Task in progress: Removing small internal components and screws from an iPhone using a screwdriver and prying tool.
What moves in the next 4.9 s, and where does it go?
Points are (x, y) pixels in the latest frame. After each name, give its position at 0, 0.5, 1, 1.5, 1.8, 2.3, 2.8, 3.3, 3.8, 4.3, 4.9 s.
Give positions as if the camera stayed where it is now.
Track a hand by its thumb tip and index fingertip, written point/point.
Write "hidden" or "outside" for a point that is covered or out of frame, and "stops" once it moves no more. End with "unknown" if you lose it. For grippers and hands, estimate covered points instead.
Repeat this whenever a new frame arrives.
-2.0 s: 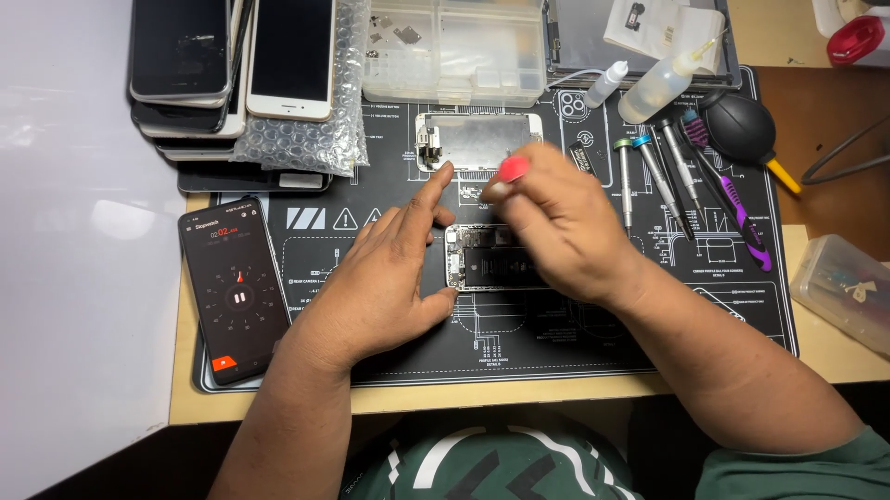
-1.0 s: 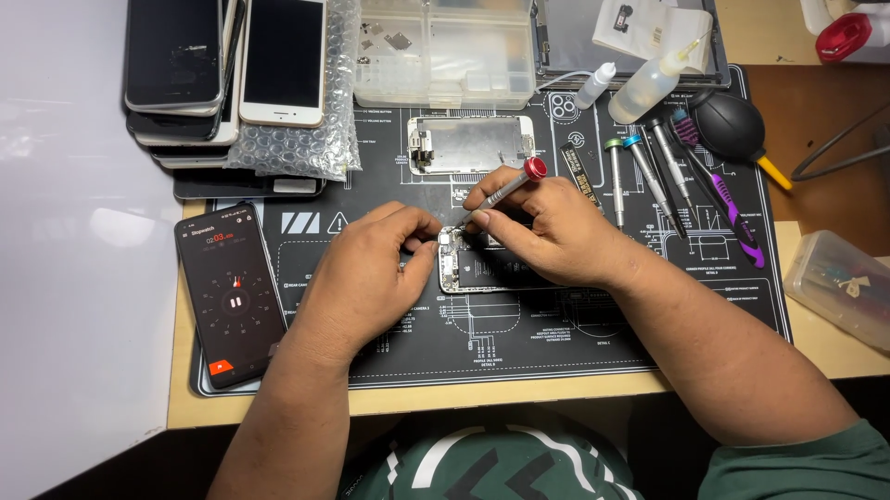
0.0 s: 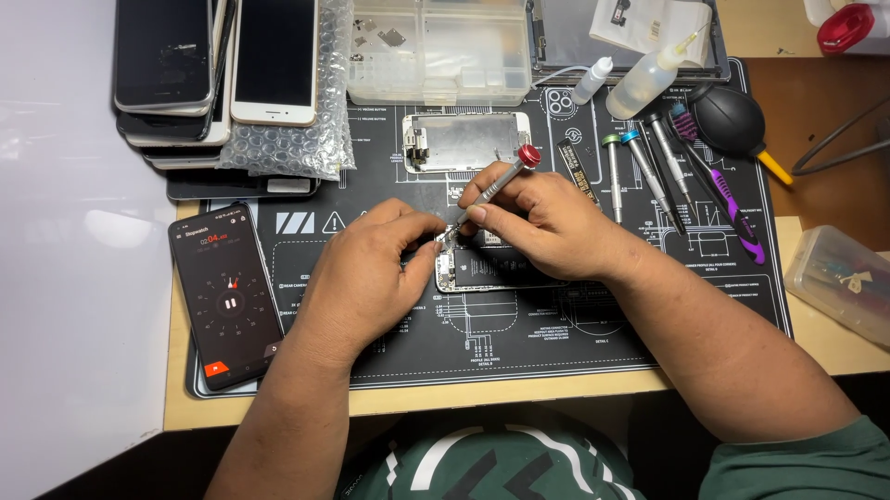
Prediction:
red-capped precision screwdriver: (492, 190) (533, 168) (554, 159) (622, 113) (644, 111) (609, 158) stops
black tweezers: (659, 181) (659, 181) (659, 181) (659, 181) (659, 181) (659, 181) (659, 181) (659, 181) (659, 145) (660, 108) (537, 178)
left hand: (433, 247)/(443, 232) (439, 248)/(442, 239) (435, 193)/(432, 197) (420, 189)/(420, 188) (421, 196)/(416, 207) (431, 196)/(422, 210) (428, 196)/(423, 211) (424, 196)/(418, 212) (425, 196)/(419, 211) (425, 198)/(419, 211) (421, 206)/(420, 210)
right hand: (473, 208)/(465, 212) (507, 182)/(492, 180) (521, 172)/(505, 170) (579, 137)/(576, 141) (630, 148)/(635, 119) (590, 172)/(603, 158) (703, 158)/(711, 174) (662, 186)/(662, 189) (663, 158)/(678, 174) (666, 132)/(676, 98) (520, 200)/(511, 189)

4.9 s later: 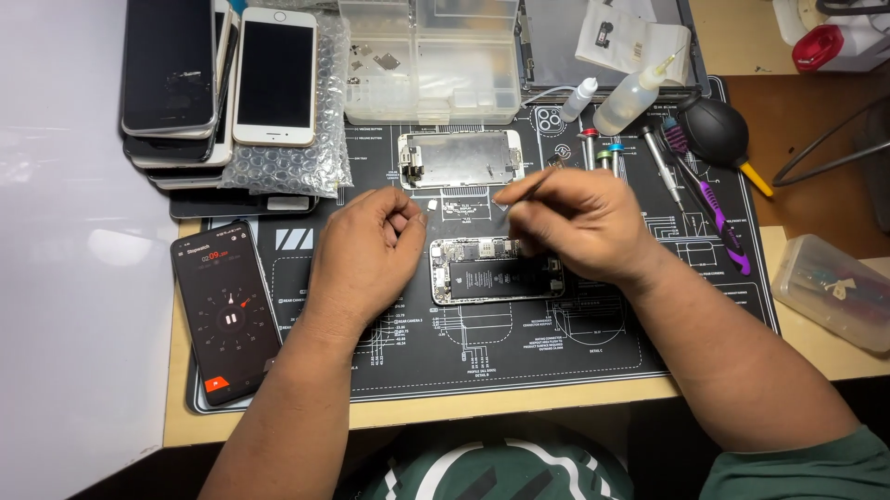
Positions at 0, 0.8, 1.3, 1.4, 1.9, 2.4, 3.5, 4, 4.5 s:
black tweezers: (526, 194) (490, 298) (486, 295) (487, 296) (490, 287) (514, 233) (483, 198) (483, 191) (486, 191)
left hand: (415, 221)/(415, 225) (419, 238)/(421, 238) (420, 236)/(420, 238) (420, 236)/(420, 238) (420, 237)/(420, 239) (428, 249)/(433, 245) (423, 261)/(428, 252) stops
right hand: (510, 215)/(502, 204) (481, 297)/(478, 295) (477, 300)/(479, 296) (478, 300)/(478, 296) (491, 297)/(490, 290) (486, 240)/(477, 232) (464, 206)/(454, 219) (461, 198)/(455, 216) (464, 197)/(457, 213)

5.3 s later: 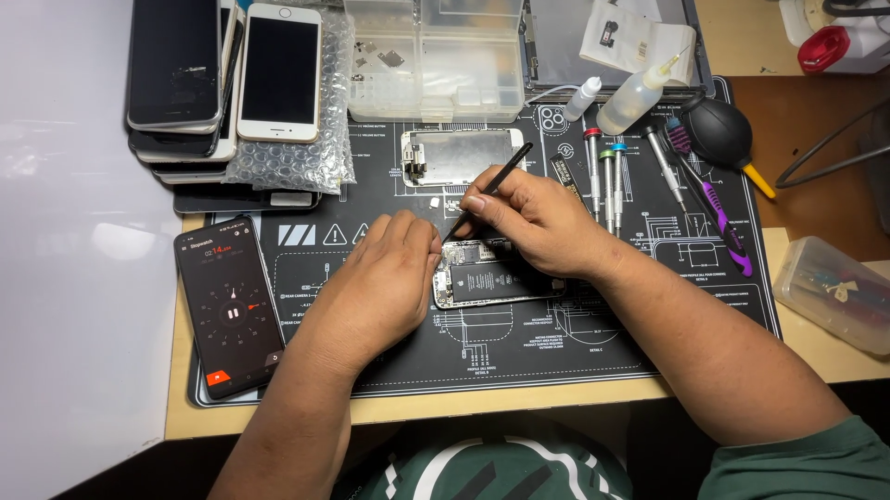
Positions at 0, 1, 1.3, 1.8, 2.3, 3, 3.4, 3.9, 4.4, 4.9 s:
black tweezers: (488, 192) (480, 278) (478, 278) (478, 281) (467, 302) (520, 301) (559, 248) (563, 241) (598, 206) (597, 207)
left hand: (433, 255)/(429, 258) (450, 312)/(433, 244) (450, 313)/(434, 245) (451, 312)/(434, 245) (451, 308)/(434, 246) (446, 282)/(440, 246) (448, 268)/(447, 250) (446, 259)/(446, 254) (420, 198)/(422, 198) (422, 198)/(424, 195)
right hand: (470, 199)/(462, 214) (475, 286)/(484, 290) (473, 287)/(487, 286) (468, 286)/(484, 292) (452, 321)/(463, 311) (485, 285)/(502, 283) (532, 222)/(540, 233) (535, 218)/(544, 230) (566, 181)/(575, 190) (566, 184)/(571, 194)

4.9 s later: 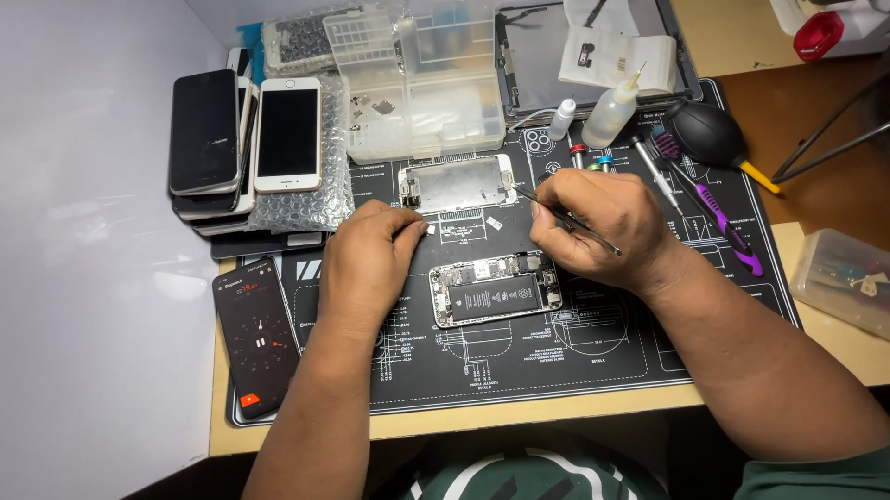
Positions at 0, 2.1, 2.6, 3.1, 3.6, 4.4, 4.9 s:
black tweezers: (570, 222) hidden (552, 386) (565, 435) (558, 343) (549, 221) (557, 220)
left hand: (417, 227)/(420, 223) (433, 242)/(426, 233) (435, 243)/(429, 233) (434, 241)/(427, 231) (430, 241)/(426, 231) (456, 335)/(444, 258) (444, 332)/(435, 263)
right hand: (537, 203)/(544, 212) (634, 363)/(669, 431) (601, 345)/(641, 411) (642, 407)/(666, 440) (526, 385)/(530, 331) (519, 235)/(516, 235) (528, 244)/(522, 244)

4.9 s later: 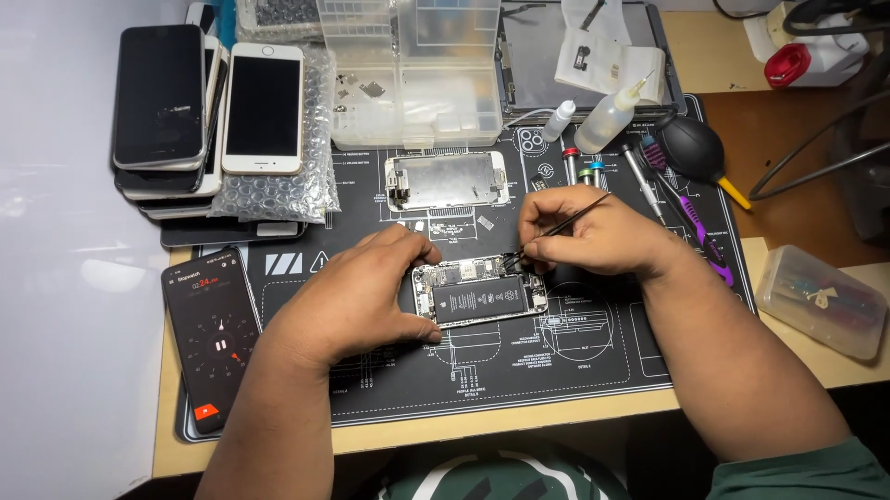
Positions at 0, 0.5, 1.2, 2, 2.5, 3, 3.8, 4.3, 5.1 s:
black tweezers: (559, 228) (556, 222) (553, 216) (547, 271) (543, 277) (540, 269) (572, 203) (560, 202) (565, 213)
right hand: (526, 251)/(521, 250) (524, 248)/(526, 250) (526, 240)/(527, 251) (525, 265)/(526, 277) (515, 270)/(517, 278) (518, 268)/(518, 268) (553, 215)/(546, 192) (563, 208)/(554, 180) (501, 309)/(522, 299)

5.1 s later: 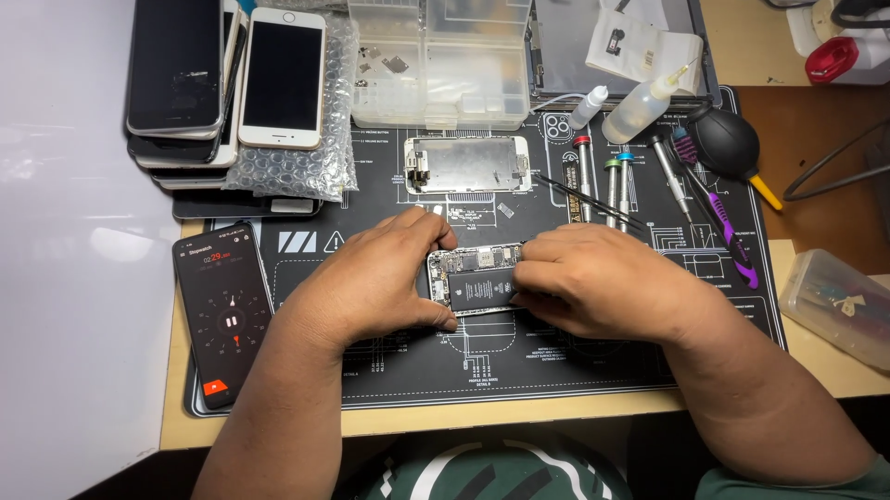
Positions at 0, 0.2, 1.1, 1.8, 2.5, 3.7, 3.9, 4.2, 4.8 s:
black tweezers: (591, 203) (591, 203) (591, 203) (589, 200) (569, 224) (533, 315) (518, 337) (503, 364) (501, 371)
left hand: (453, 330)/(447, 253) (463, 336)/(443, 250) (465, 335)/(444, 251) (444, 317)/(448, 249) (450, 325)/(461, 255) (442, 322)/(446, 247) (443, 323)/(447, 247) (442, 320)/(451, 253) (462, 320)/(463, 268)
right hand: (518, 299)/(541, 291) (523, 298)/(519, 291) (494, 310)/(508, 313) (593, 211)/(605, 190) (587, 227)/(561, 207) (519, 330)/(530, 330) (515, 352)/(526, 349) (499, 360)/(527, 379) (499, 362)/(518, 376)

